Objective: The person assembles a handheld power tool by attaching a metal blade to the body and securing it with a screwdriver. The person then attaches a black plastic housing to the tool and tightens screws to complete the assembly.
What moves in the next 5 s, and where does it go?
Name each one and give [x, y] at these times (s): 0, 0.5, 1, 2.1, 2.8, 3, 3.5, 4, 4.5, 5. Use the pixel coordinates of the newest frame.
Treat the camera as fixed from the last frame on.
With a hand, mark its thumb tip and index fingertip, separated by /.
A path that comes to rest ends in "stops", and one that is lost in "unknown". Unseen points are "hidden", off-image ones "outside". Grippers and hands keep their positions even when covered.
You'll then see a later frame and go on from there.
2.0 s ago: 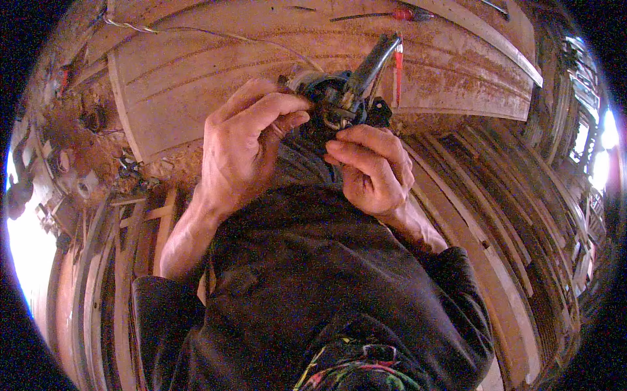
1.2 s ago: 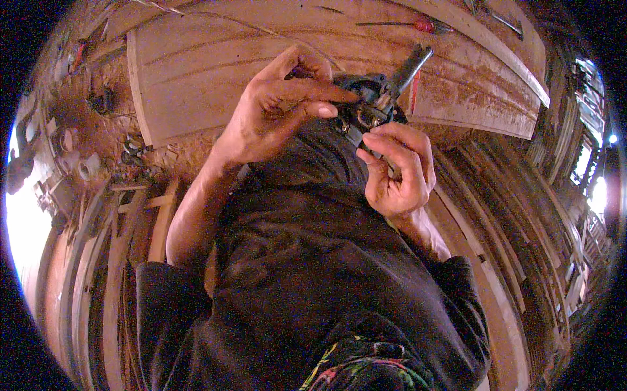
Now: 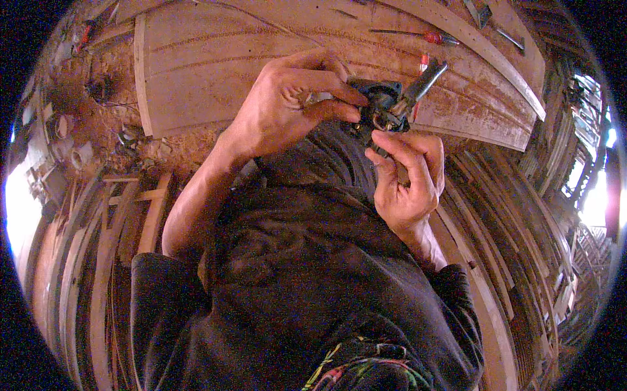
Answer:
teal power tool body with cord: [377, 108] [375, 107] [375, 109] [372, 107] [362, 108] [364, 109] [370, 106] [364, 107] [366, 107] [360, 111]
left hand: [354, 120]/[358, 104] [351, 114]/[355, 103] [356, 112]/[362, 103] [354, 105]/[360, 93] [356, 138]/[351, 86] [358, 136]/[354, 84] [366, 144]/[369, 106] [360, 144]/[367, 107] [361, 137]/[367, 101] [366, 134]/[370, 94]
right hand: [373, 145]/[375, 134] [373, 144]/[372, 131] [358, 145]/[364, 132] [356, 141]/[367, 122] [367, 137]/[376, 122] [372, 138]/[382, 121] [371, 142]/[384, 118] [364, 142]/[376, 98] [383, 147]/[380, 109] [399, 135]/[374, 108]

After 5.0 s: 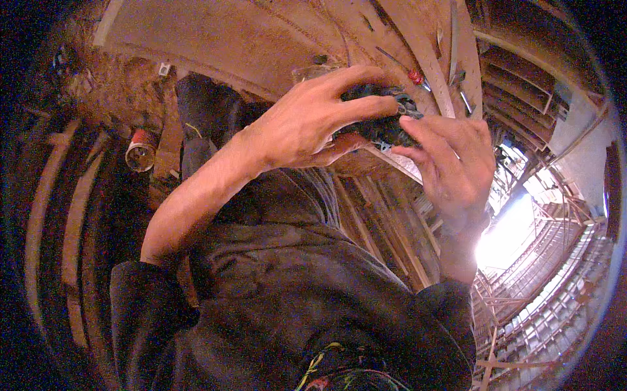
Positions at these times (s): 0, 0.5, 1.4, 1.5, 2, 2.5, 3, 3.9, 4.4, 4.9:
teal power tool body with cord: [374, 115] [374, 111] [374, 113] [374, 114] [377, 115] [371, 113] [370, 111] [366, 118] [377, 115] [392, 116]
left hand: [357, 138]/[395, 105] [364, 141]/[375, 87] [363, 142]/[369, 96] [362, 143]/[367, 98] [360, 142]/[370, 107] [368, 144]/[379, 92] [353, 144]/[380, 139] [352, 147]/[351, 119] [353, 140]/[368, 101] [372, 152]/[386, 114]
right hand: [402, 152]/[408, 121] [406, 144]/[406, 119] [403, 153]/[400, 122] [404, 152]/[401, 121] [406, 152]/[402, 119] [407, 156]/[399, 122] [404, 158]/[397, 122] [387, 158]/[382, 120] [388, 149]/[403, 123] [386, 143]/[427, 116]

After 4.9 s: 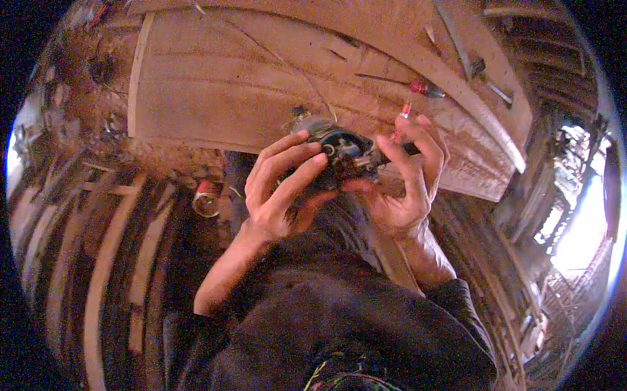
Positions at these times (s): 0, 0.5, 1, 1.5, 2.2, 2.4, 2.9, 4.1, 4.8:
teal power tool body with cord: [339, 152] [334, 150] [324, 149] [325, 149] [318, 137] [325, 133] [326, 133] [321, 132] [321, 126]
left hand: [335, 192]/[323, 155] [325, 185]/[305, 154] [316, 176]/[297, 153] [310, 168]/[290, 148] [293, 152]/[284, 129] [290, 140]/[291, 118] [291, 128]/[322, 125] [290, 133]/[298, 129] [289, 134]/[302, 109]
right hand: [345, 180]/[375, 140] [352, 189]/[377, 173] [322, 193]/[356, 158] [318, 183]/[353, 147] [318, 159]/[350, 127] [317, 159]/[354, 132] [304, 144]/[353, 133] [304, 153]/[342, 151] [310, 164]/[330, 157]

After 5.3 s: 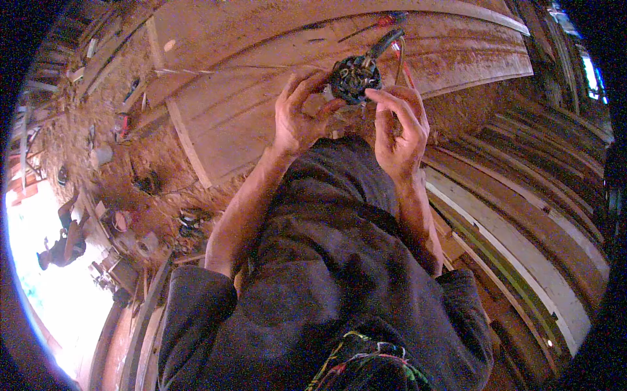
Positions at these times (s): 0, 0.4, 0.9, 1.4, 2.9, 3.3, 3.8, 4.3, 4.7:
teal power tool body with cord: [354, 80] [358, 81] [358, 86] [345, 90] [352, 95] [362, 84] [353, 82] [361, 83] [362, 84]
left hand: [340, 103]/[329, 73] [343, 103]/[333, 72] [344, 109]/[334, 77] [356, 109]/[335, 80] [363, 112]/[348, 82] [354, 100]/[347, 77] [343, 97]/[326, 82] [351, 99]/[340, 80] [349, 98]/[339, 81]
right hand: [384, 108]/[371, 104] [397, 106]/[391, 109] [388, 97]/[388, 82] [353, 103]/[361, 77] [360, 102]/[366, 80] [369, 111]/[387, 77] [348, 111]/[375, 72] [350, 111]/[378, 72] [355, 112]/[383, 75]

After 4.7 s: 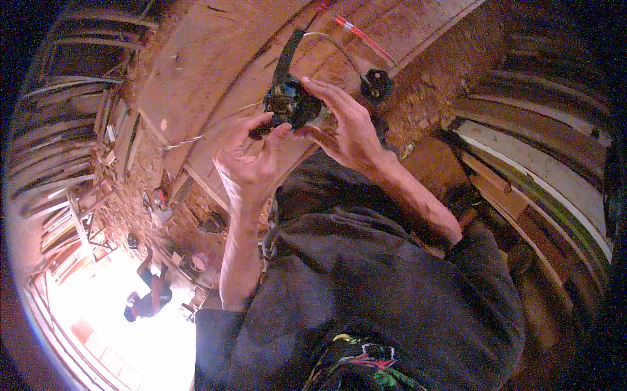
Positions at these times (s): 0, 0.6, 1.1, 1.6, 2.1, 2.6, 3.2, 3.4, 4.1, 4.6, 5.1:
teal power tool body with cord: [291, 105] [281, 107] [279, 109] [275, 111] [284, 104] [282, 102] [263, 124] [265, 118] [264, 118] [264, 113] [254, 128]
left hand: [284, 127]/[268, 116] [273, 128]/[267, 118] [264, 125]/[269, 116] [263, 108]/[281, 87] [271, 93]/[292, 74] [272, 90]/[293, 73] [284, 134]/[270, 97] [291, 124]/[268, 90] [288, 127]/[268, 92] [289, 121]/[266, 86] [269, 139]/[253, 101]
right hand: [304, 131]/[304, 85] [290, 134]/[287, 112] [294, 128]/[290, 112] [282, 124]/[282, 109] [285, 116]/[289, 101] [279, 105]/[280, 91] [261, 126]/[258, 109] [257, 131]/[253, 117] stops

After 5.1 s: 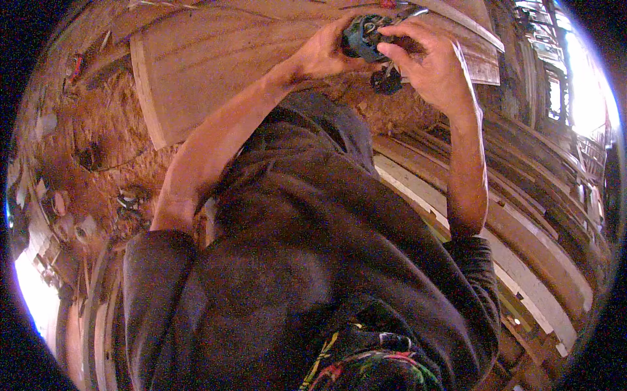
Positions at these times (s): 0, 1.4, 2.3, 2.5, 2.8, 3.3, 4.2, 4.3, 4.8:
teal power tool body with cord: [367, 38] [388, 37] [371, 42] [373, 41] [371, 41] [372, 44] [382, 43] [387, 43] [387, 40]
dark plastic housing cap: [386, 80] [386, 80] [394, 77] [409, 69] [425, 54] [462, 23] [457, 12] [458, 12] [463, 9]
left hand: [381, 60]/[384, 22] [380, 40]/[380, 25] [368, 36]/[367, 24] [370, 35]/[371, 23] [370, 37]/[376, 25] [373, 38]/[373, 28] [386, 41]/[385, 27] [389, 42]/[388, 23] [392, 38]/[389, 24]
right hand: [381, 47]/[382, 32] [399, 55]/[412, 52] [393, 79]/[390, 77] [408, 71]/[395, 69] [419, 52]/[413, 48] [458, 29]/[454, 20] [474, 29]/[453, 4] [477, 31]/[451, 3] [446, 19]/outside

